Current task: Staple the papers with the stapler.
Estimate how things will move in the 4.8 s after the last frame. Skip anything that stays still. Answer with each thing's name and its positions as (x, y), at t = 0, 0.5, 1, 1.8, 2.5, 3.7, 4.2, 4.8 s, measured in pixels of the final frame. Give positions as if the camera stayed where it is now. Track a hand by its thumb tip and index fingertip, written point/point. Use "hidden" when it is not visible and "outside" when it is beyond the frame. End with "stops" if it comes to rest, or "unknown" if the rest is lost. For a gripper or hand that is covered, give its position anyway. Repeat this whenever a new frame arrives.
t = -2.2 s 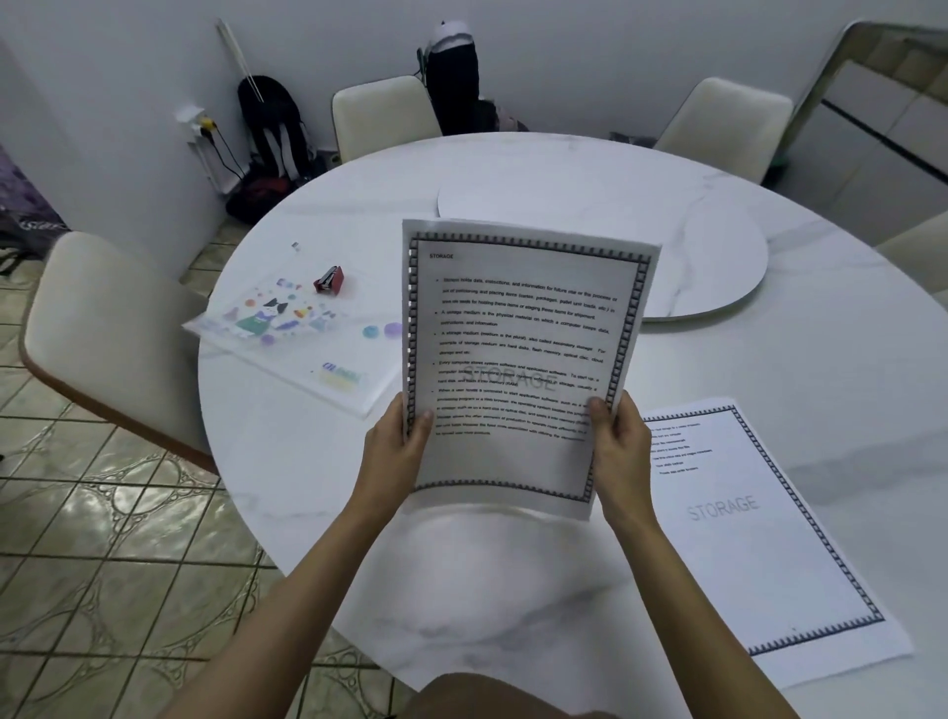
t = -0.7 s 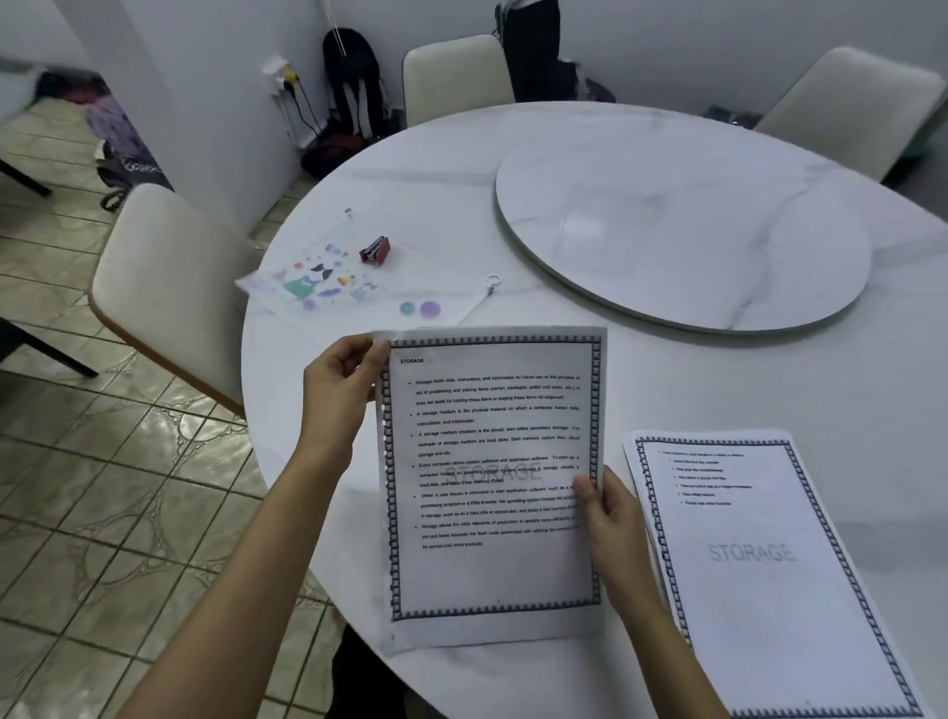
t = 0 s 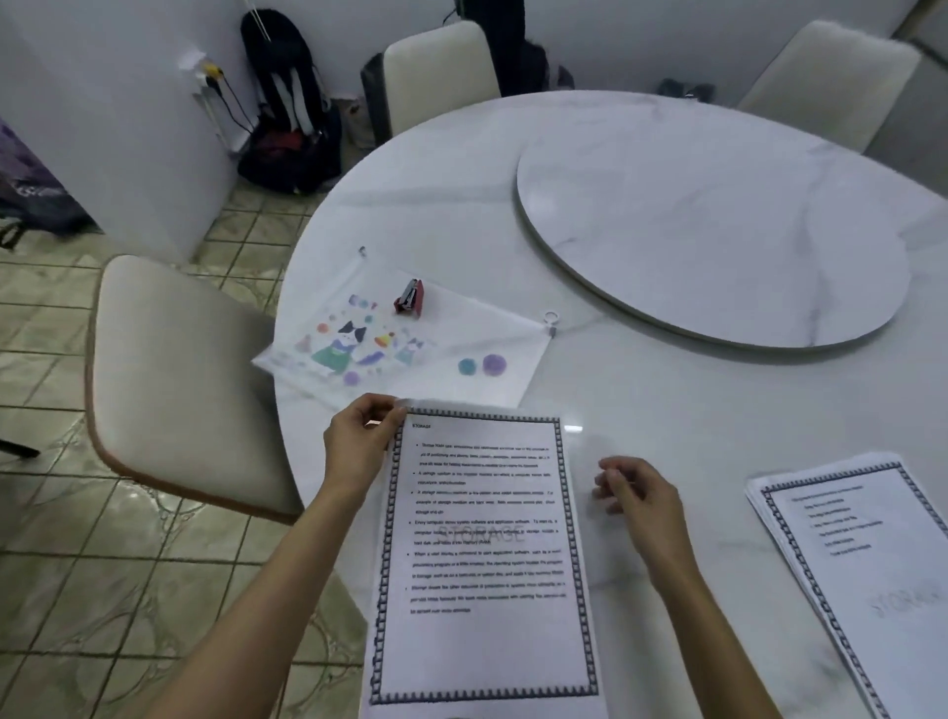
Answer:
paper stack with full page of text: (481, 551) (452, 502) (445, 490) (438, 488) (498, 536) (583, 585) stops
small red stapler: (409, 298) (409, 298) (408, 299) (440, 319) (546, 381) (625, 429) (623, 428) (597, 434)
left hand: (405, 401)/(401, 406) (385, 374)/(380, 379) (383, 377)/(379, 380) (382, 368)/(377, 367) (464, 397)/(462, 398) (577, 437)/(576, 436) (578, 437)/(575, 435) (586, 436)/(580, 432)
right hand: (609, 473)/(599, 468) (480, 325)/(468, 322) (432, 293)/(397, 278) (434, 333)/(437, 311) (538, 400)/(537, 360) (616, 444)/(611, 411) (614, 439)/(603, 409) (598, 434)/(588, 421)

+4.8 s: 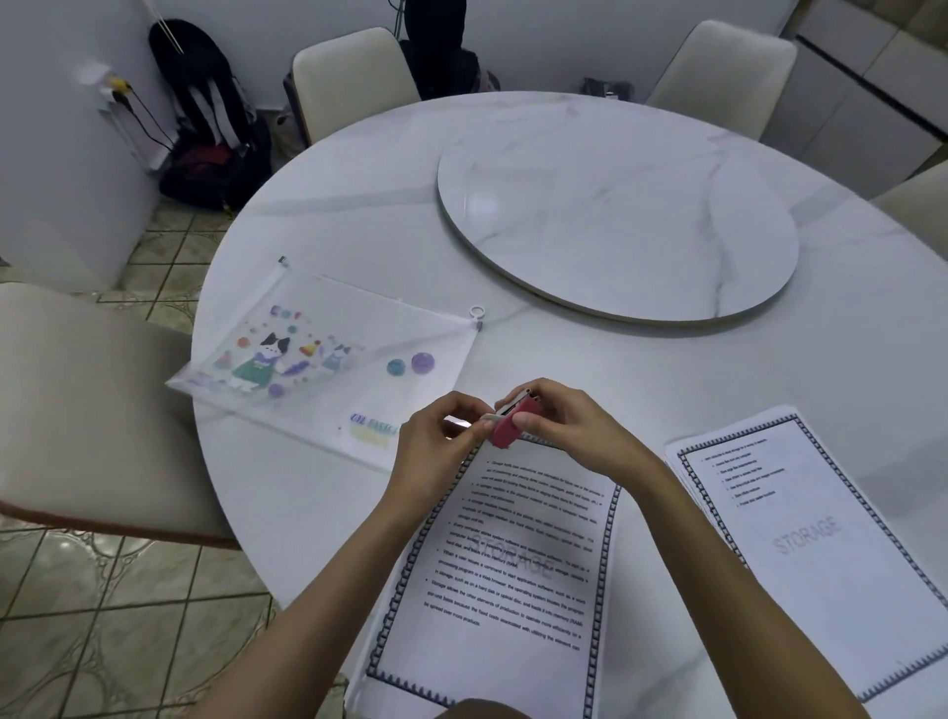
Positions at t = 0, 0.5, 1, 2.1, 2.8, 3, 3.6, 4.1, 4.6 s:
paper stack with full page of text: (499, 563) (497, 565) (499, 560) (501, 551) (506, 553) (509, 552) (513, 558) (524, 561) (524, 558)
small red stapler: (514, 418) (513, 415) (520, 418) (525, 397) (524, 395) (527, 397) (529, 406) (526, 414) (528, 419)
left hand: (500, 420)/(495, 418) (496, 416)/(496, 416) (497, 417)/(497, 416) (485, 439)/(485, 435) (485, 439)/(485, 441) (488, 440)/(486, 444) (489, 446)/(489, 450) (494, 456)/(492, 457) (524, 453)/(511, 408)
right hand: (513, 418)/(504, 406) (490, 430)/(491, 389) (489, 444)/(493, 415) (498, 415)/(505, 385) (497, 411)/(504, 388) (503, 416)/(505, 384) (497, 439)/(500, 403) (493, 441)/(503, 412) (494, 446)/(504, 421)

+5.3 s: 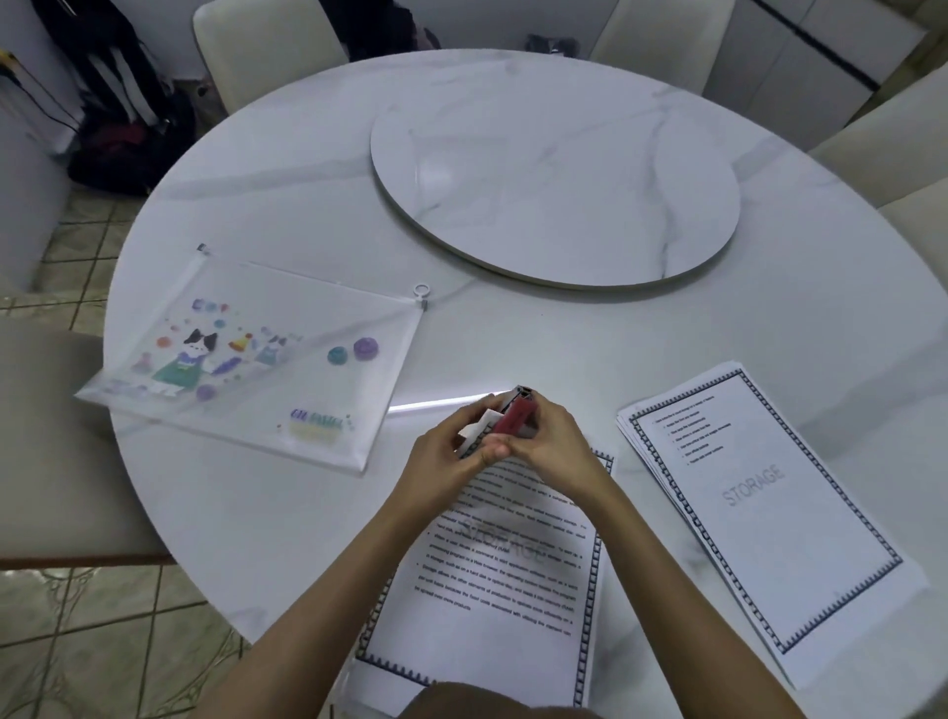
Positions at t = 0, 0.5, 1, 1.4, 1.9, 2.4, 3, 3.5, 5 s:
paper stack with full page of text: (496, 551) (498, 541) (485, 547) (485, 548) (491, 524) (478, 510) stops
paper stack with short bullet list: (760, 501) (760, 501) (760, 501) (760, 501) (760, 501) (760, 501) (757, 505) (760, 502) (836, 429)
small red stapler: (512, 414) (574, 397) (619, 441) (654, 497) (618, 536) (608, 520) (588, 522) stops
left hand: (517, 444)/(504, 392) (442, 451)/(446, 432) (409, 475)/(414, 447) (525, 569)/(514, 510) (536, 533)/(515, 476) (542, 493)/(530, 453) (701, 460)/(665, 438) (698, 484)/(645, 472) (838, 415)/(832, 405)
right hand: (482, 437)/(487, 408) (531, 410)/(545, 386) (585, 458)/(600, 430) (636, 527)/(650, 490) (629, 561)/(638, 528) (620, 522)/(630, 497) (767, 452)/(754, 437) (774, 463)/(762, 441) (850, 460)/(832, 420)

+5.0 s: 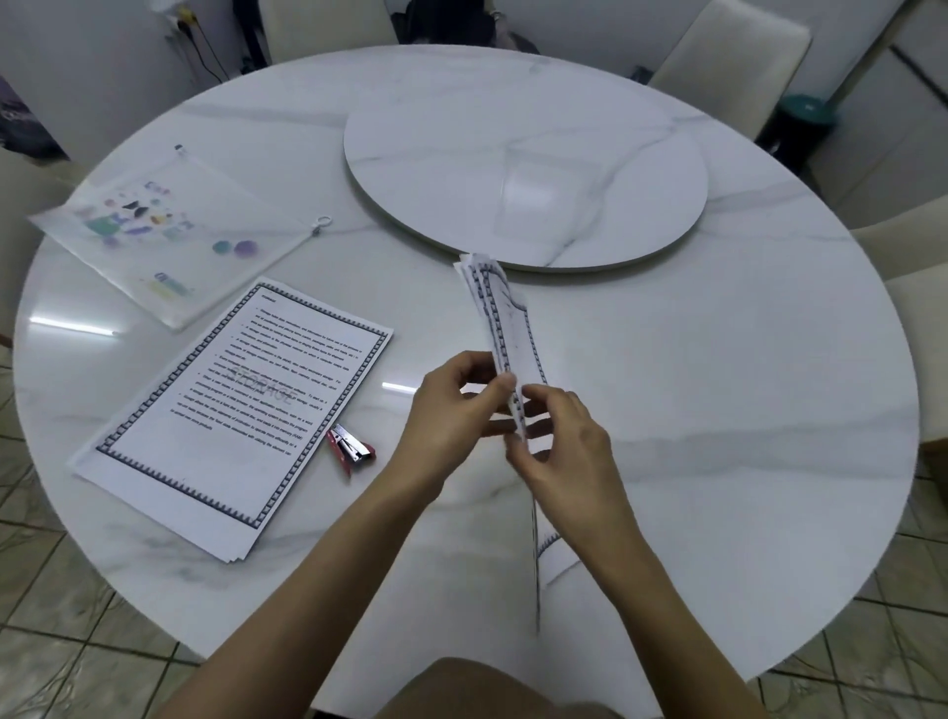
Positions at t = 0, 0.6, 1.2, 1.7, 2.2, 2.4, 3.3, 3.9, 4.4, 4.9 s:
paper stack with short bullet list: (518, 393) (576, 363) (559, 401) (528, 303) (620, 397) (633, 404) (570, 363) (535, 367) (532, 372) (516, 447)
left hand: (507, 370)/(516, 364) (488, 385)/(499, 377) (475, 365)/(479, 354) (563, 380)/(582, 338) (549, 399)/(558, 353) (493, 382)/(492, 356) (476, 405)/(485, 390) (416, 319)/(417, 322) (428, 322)/(434, 333) (409, 348)/(419, 359)
right hand: (508, 421)/(514, 380) (691, 367)/(667, 349) (670, 367)/(657, 347) (597, 332)/(582, 328) (694, 357)/(680, 353) (740, 391)/(701, 361) (635, 412)/(620, 402) (618, 414)/(607, 415) (622, 399)/(611, 409) (602, 428)/(596, 417)

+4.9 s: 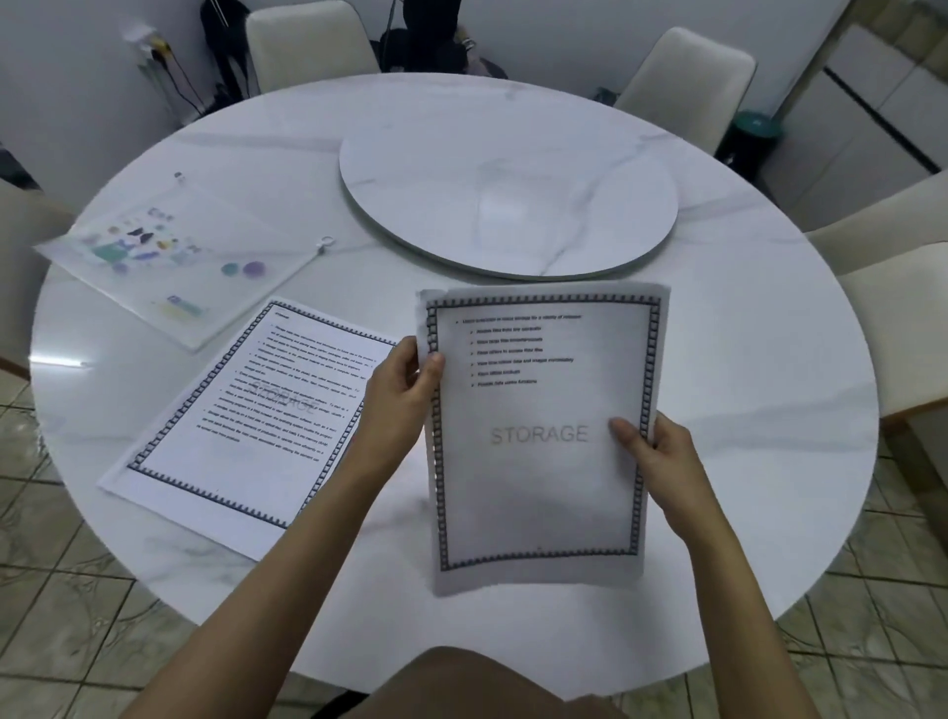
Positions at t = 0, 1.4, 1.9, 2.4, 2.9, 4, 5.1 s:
paper stack with short bullet list: (539, 434) (522, 520) (522, 520) (522, 520) (522, 520) (527, 520) (517, 507)
small red stapler: (372, 450) (372, 450) (372, 450) (362, 453) (463, 411) (520, 421) (494, 362)
left hand: (439, 350)/(448, 360) (417, 418)/(418, 397) (328, 440)/(339, 417) (308, 442)/(324, 420) (366, 434)/(374, 424) (448, 422)/(451, 422) (461, 419)/(465, 408)
right hand: (613, 413)/(607, 404) (516, 406)/(513, 397) (398, 441)/(403, 420) (342, 460)/(374, 434) (456, 423)/(459, 409) (514, 422)/(503, 419) (483, 390)/(480, 363)

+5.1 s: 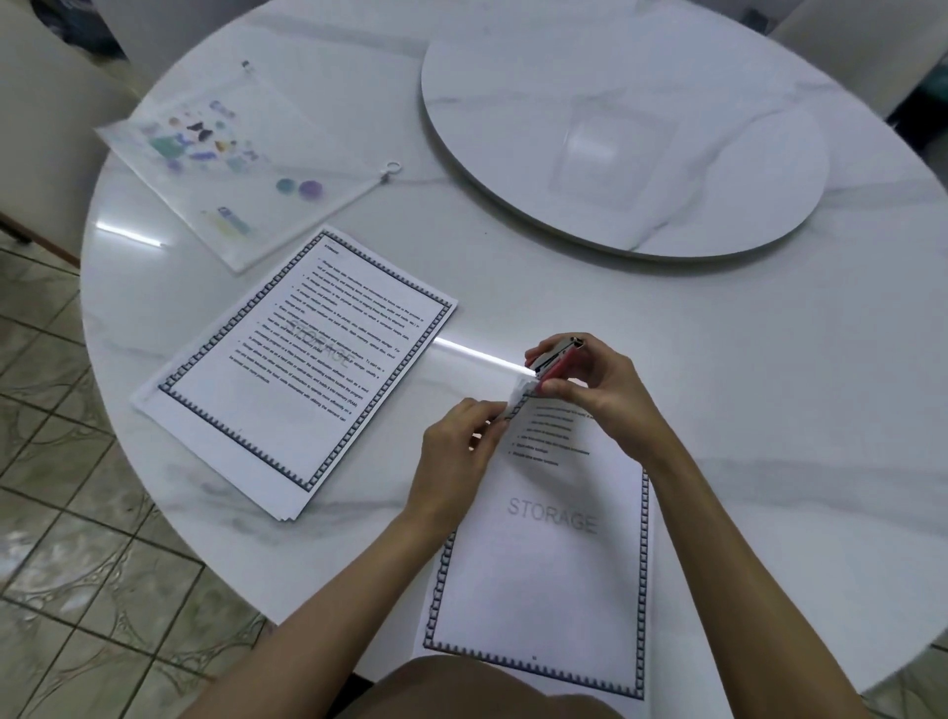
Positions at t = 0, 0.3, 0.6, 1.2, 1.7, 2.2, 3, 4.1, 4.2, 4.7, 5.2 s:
small red stapler: (557, 360) (551, 357) (547, 364) (542, 380) (535, 378) (542, 374) (538, 375) (537, 385) (530, 390) (535, 386) (566, 393)
left hand: (505, 416)/(511, 403) (502, 420)/(512, 407) (502, 421)/(509, 408) (516, 413)/(521, 406) (509, 409)/(516, 405) (508, 400)/(513, 400) (509, 406)/(511, 409) (507, 404)/(512, 412) (503, 407)/(510, 412) (537, 415)/(527, 366) (562, 417)/(555, 372)
right hand: (537, 390)/(539, 357) (541, 383)/(533, 353) (541, 385)/(526, 362) (529, 410)/(521, 374) (523, 397)/(521, 371) (525, 391)/(527, 364) (519, 391)/(518, 366) (515, 405)/(518, 381) (519, 407)/(517, 385) (520, 411)/(515, 383) (549, 421)/(542, 386)

